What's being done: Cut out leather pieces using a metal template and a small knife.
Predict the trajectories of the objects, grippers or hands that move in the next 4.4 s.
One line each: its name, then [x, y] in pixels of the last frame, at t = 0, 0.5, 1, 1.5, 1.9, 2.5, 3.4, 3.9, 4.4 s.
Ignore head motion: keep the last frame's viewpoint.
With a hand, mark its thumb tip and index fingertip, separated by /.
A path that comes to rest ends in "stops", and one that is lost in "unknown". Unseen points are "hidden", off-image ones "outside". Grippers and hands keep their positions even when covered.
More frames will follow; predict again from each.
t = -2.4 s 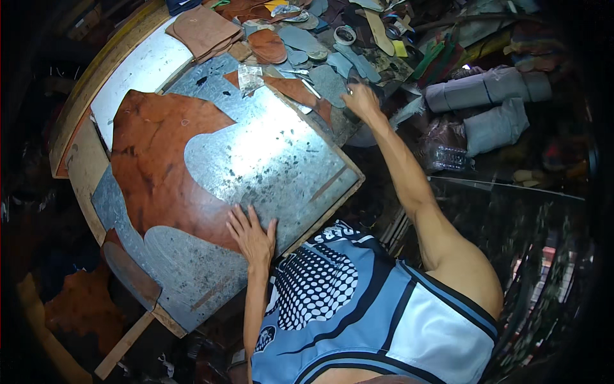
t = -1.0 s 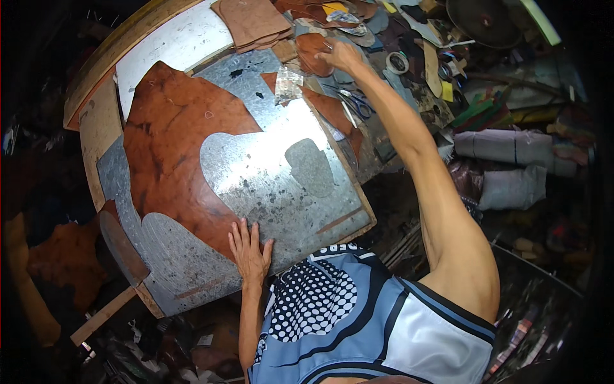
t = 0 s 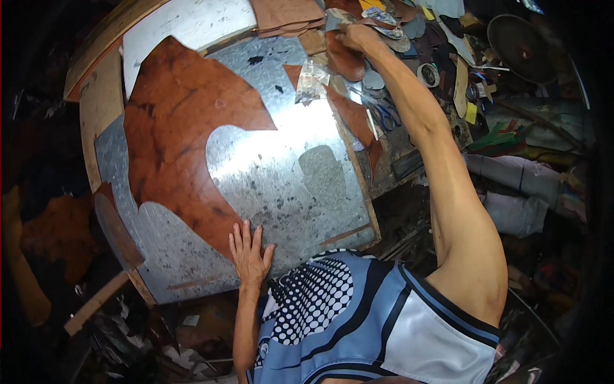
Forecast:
grey metal template: [322, 177] [322, 177] [325, 147] [235, 234] [236, 237] [239, 237] [245, 228] stops
small knife: hidden hidden hidden [286, 234] [279, 246] [288, 250] [286, 231] [289, 227] [290, 225]
left hand: [271, 245]/[258, 227] [232, 240]/[210, 228] [305, 264]/[297, 242] [253, 249]/[218, 237] [253, 252]/[223, 233] [247, 251]/[216, 233] [259, 257]/[232, 247] [257, 254]/[230, 248] [255, 256]/[227, 250]
right hand: [335, 34]/[341, 24] [336, 187]/[355, 146] [356, 144]/[362, 133] [267, 232]/[268, 223] [275, 250]/[267, 228] [278, 255]/[269, 231] [272, 238]/[272, 223] [276, 234]/[271, 218] [277, 232]/[270, 215]

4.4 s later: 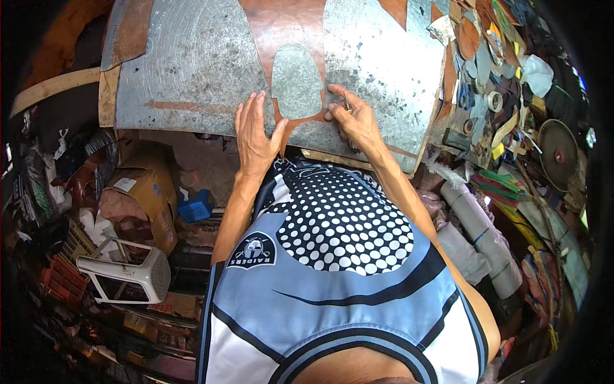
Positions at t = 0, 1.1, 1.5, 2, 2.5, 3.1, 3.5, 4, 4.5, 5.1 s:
small knife: [348, 110] [345, 117] [346, 116] [346, 116] [342, 114] [342, 117] [339, 118] [346, 98] [349, 125] [345, 125]
right hand: [333, 108]/[330, 90] [333, 117]/[329, 100] [333, 116]/[329, 99] [336, 115]/[330, 98] [333, 116]/[327, 99] [335, 118]/[328, 100] [330, 117]/[325, 99] [334, 97]/[330, 80] [336, 123]/[334, 103] [334, 124]/[331, 103]

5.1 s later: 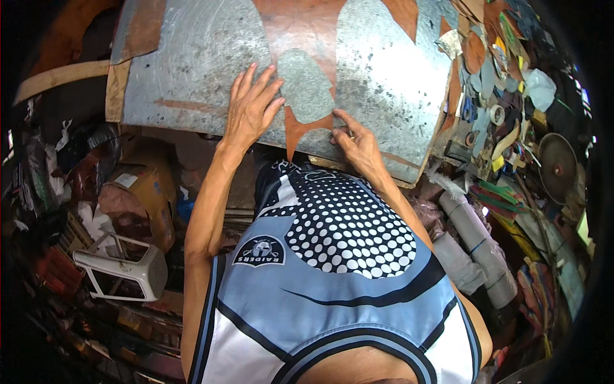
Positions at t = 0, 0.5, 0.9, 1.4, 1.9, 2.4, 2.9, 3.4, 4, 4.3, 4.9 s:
small knife: [349, 134] [349, 134] [351, 131] [349, 135] [349, 134] [345, 146] [338, 146] [338, 146] [337, 145] [334, 145] [347, 118]
left hand: [280, 100]/[280, 81] [292, 122]/[281, 95] [294, 125]/[278, 96] [292, 132]/[279, 104] [292, 132]/[280, 105] [299, 133]/[284, 103] [297, 127]/[285, 101] [296, 126]/[284, 100] [296, 126]/[282, 100] [288, 108]/[268, 83] [295, 105]/[280, 76]
right hand: [339, 133]/[337, 112] [339, 133]/[336, 112] [341, 133]/[337, 112] [340, 136]/[337, 115] [341, 136]/[337, 114] [337, 144]/[336, 121] [333, 146]/[331, 123] unknown

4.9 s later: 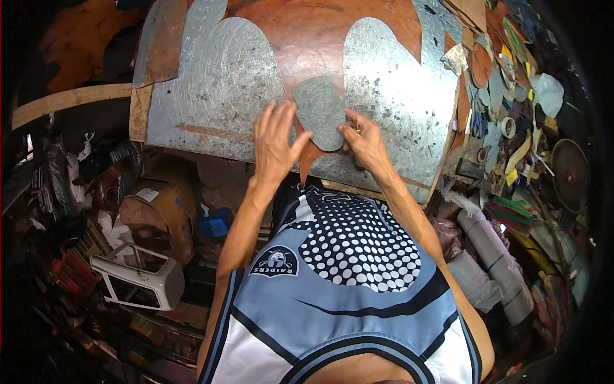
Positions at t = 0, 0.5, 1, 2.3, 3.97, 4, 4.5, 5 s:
small knife: [357, 142] [350, 135] [345, 134] [351, 165] [368, 155] [367, 154] [366, 155] [375, 174]
left hand: [307, 132]/[291, 105] [311, 140]/[301, 119] [309, 140]/[298, 119] [305, 145]/[292, 114] [316, 150]/[306, 137] [316, 149]/[307, 137] [315, 148]/[305, 133] [308, 137]/[307, 127]
right hand: [340, 129]/[341, 113] [343, 136]/[348, 111] [340, 137]/[344, 112] [341, 134]/[341, 129] [350, 139]/[348, 116] [350, 139]/[347, 115] [350, 139]/[348, 116] [360, 150]/[355, 143]

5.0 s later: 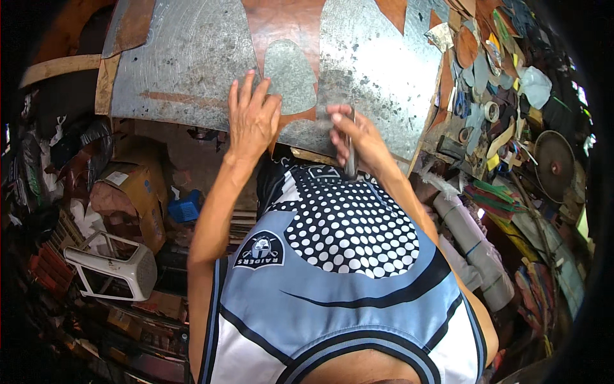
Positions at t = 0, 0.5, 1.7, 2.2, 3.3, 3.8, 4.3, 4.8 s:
grey metal template: [290, 77] [293, 73] [300, 72] [326, 72] [307, 74] [300, 71] [293, 70] [290, 73]
small knife: [351, 144] [300, 103] [289, 96] [314, 100] [307, 116] [304, 117] [315, 112] [316, 108]
left hand: [278, 104]/[277, 94] [269, 79]/[273, 68] [275, 84]/[284, 66] [301, 81]/[313, 64] [282, 86]/[292, 65] [292, 97]/[288, 64] [296, 94]/[287, 67] [297, 98]/[284, 70]
right hand: [334, 118]/[328, 111] [310, 109]/[296, 95] [310, 100]/[300, 92] [322, 113]/[323, 102] [321, 125]/[314, 113] [318, 121]/[307, 112] [330, 114]/[319, 106] [334, 105]/[322, 101]

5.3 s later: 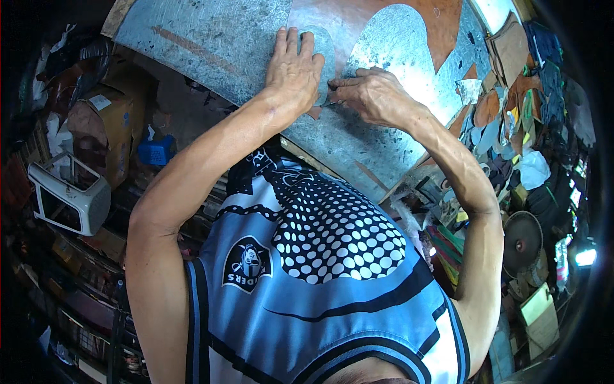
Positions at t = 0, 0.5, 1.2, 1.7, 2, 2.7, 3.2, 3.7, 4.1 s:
grey metal template: [317, 61] [318, 60] [353, 81] [341, 87] [330, 85] [322, 73] [328, 79] [332, 72] [329, 77]
small knife: [332, 101] [350, 91] [350, 113] [350, 126] [376, 134] [429, 184] [449, 252] [435, 92] [304, 59]
pointed brown leather scrap: [313, 113] [313, 113] [313, 113] [337, 138] [320, 131] [406, 181] hidden hidden hidden
left hand: [311, 89]/[311, 57] [319, 81]/[319, 51] [350, 79]/[352, 70] [345, 95]/[349, 72] [334, 96]/[338, 71] [315, 94]/[320, 69] [319, 98]/[326, 76] [326, 89]/[325, 78] [337, 92]/[325, 80]
right hand: [348, 102]/[336, 96] [359, 101]/[346, 89] [356, 187]/[360, 165] [344, 128]/[354, 127] [365, 131]/[367, 132] [424, 179]/[419, 179] [452, 241]/[451, 239] [430, 99]/[431, 79] [317, 54]/[304, 50]

